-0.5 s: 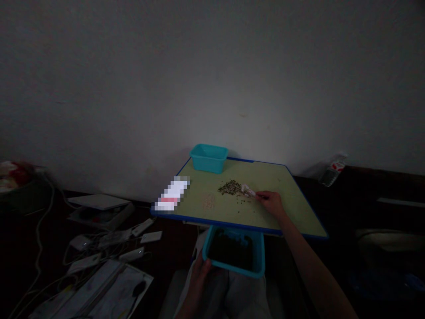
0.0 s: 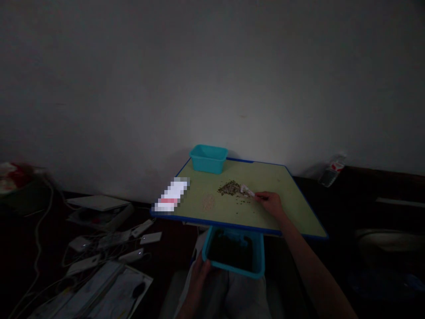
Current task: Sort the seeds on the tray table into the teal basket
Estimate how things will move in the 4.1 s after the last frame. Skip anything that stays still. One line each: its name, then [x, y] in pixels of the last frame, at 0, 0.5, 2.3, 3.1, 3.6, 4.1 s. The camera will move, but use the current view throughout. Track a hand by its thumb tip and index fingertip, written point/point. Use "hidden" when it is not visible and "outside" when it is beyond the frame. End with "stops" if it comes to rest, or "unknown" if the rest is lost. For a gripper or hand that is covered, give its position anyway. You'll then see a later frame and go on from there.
small clear plastic scoop: [247, 191] [246, 191] [262, 191] [266, 195] [262, 199] [261, 197]
right hand: [256, 197]/[254, 195] [255, 198]/[253, 195] [271, 199]/[269, 197] [275, 203]/[273, 201] [270, 209]/[268, 206] [269, 207]/[267, 205]

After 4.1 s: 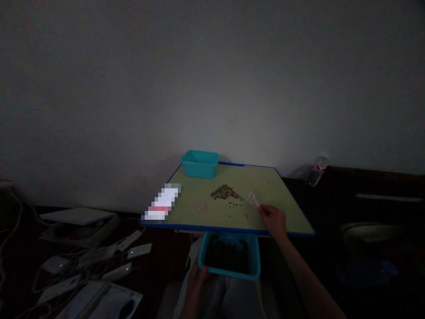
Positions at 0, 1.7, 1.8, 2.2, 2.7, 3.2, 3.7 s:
small clear plastic scoop: [253, 199] [248, 200] [246, 200] [258, 201] [250, 212] [239, 223] [248, 198]
right hand: [261, 209]/[259, 207] [257, 207]/[254, 206] [256, 208]/[254, 206] [265, 211]/[264, 209] [261, 221]/[257, 220] [250, 228]/[247, 227] [257, 207]/[255, 205]

